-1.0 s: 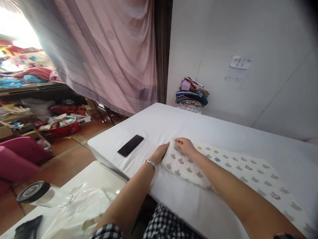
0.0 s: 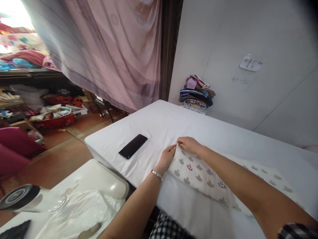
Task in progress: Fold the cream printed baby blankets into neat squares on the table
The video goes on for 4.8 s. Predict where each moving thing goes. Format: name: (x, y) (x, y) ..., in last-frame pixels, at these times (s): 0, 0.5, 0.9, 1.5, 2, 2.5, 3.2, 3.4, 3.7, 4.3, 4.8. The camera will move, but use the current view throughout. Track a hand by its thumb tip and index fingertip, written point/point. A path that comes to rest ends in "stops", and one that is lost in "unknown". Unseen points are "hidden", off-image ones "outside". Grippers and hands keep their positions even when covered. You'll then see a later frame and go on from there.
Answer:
cream printed baby blanket: (224, 182) (223, 183) (223, 183) (222, 183) (224, 178) (230, 172) (231, 171) (236, 176) (233, 177) (250, 180) (262, 188)
left hand: (177, 148)/(178, 145) (176, 148)/(178, 147) (178, 148)/(178, 147) (178, 146)/(178, 147) (177, 149)/(179, 150) (177, 149)/(179, 151) (177, 149)/(179, 151) (176, 149)/(178, 149) (178, 149)/(178, 148) (213, 141)/(211, 141) (297, 183)/(276, 166)
right hand: (181, 145)/(177, 145) (184, 146)/(180, 147) (181, 146)/(176, 145) (181, 146)/(177, 147) (188, 141)/(184, 138) (186, 142)/(182, 139) (184, 142)/(181, 138) (182, 148)/(183, 140) (181, 147)/(183, 139) (222, 140)/(204, 137) (310, 183)/(267, 173)

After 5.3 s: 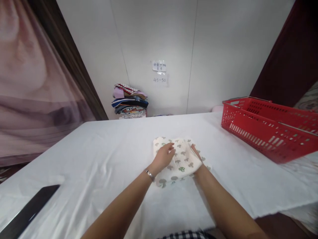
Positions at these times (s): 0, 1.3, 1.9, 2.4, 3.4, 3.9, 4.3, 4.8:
cream printed baby blanket: (180, 160) (178, 160) (177, 160) (177, 159) (181, 158) (182, 158) (182, 158) (180, 154)
left hand: (175, 150)/(175, 144) (164, 156)/(159, 150) (163, 157)/(157, 151) (163, 155)/(158, 150) (174, 153)/(170, 144) (176, 151)/(171, 144) (178, 154)/(174, 146) (187, 172)/(184, 158)
right hand: (191, 144)/(176, 152) (192, 154)/(193, 150) (189, 151)/(191, 153) unknown

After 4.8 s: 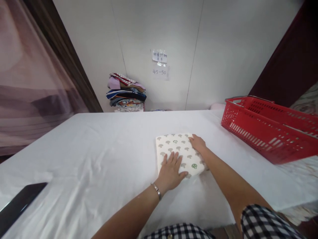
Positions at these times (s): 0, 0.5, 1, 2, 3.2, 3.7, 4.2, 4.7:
cream printed baby blanket: (180, 152) (180, 153) (180, 157) (143, 162) (137, 160) stops
left hand: (187, 173)/(183, 158) (187, 173)/(182, 157) (165, 159)/(159, 152) (124, 152)/(121, 147) (169, 157)/(164, 152) (163, 152)/(161, 150) (167, 154)/(163, 150) (166, 157)/(164, 153)
right hand: (190, 138)/(192, 137) (198, 150)/(201, 145) (200, 154)/(204, 150) (166, 177)/(173, 164) (173, 155)/(173, 147) (174, 154)/(175, 147) (169, 152)/(168, 150) (170, 148)/(169, 149)

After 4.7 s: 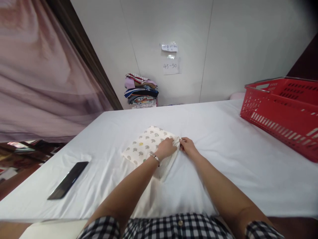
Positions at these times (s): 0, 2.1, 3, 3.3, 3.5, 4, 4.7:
cream printed baby blanket: (150, 149) (152, 152) (159, 152) (159, 150) (158, 151) (158, 153) (153, 154)
left hand: (175, 147)/(174, 143) (164, 170)/(162, 157) (151, 176)/(155, 162) (133, 159)/(133, 150) (132, 151)/(129, 148) (131, 151)/(129, 146) (163, 167)/(160, 153)

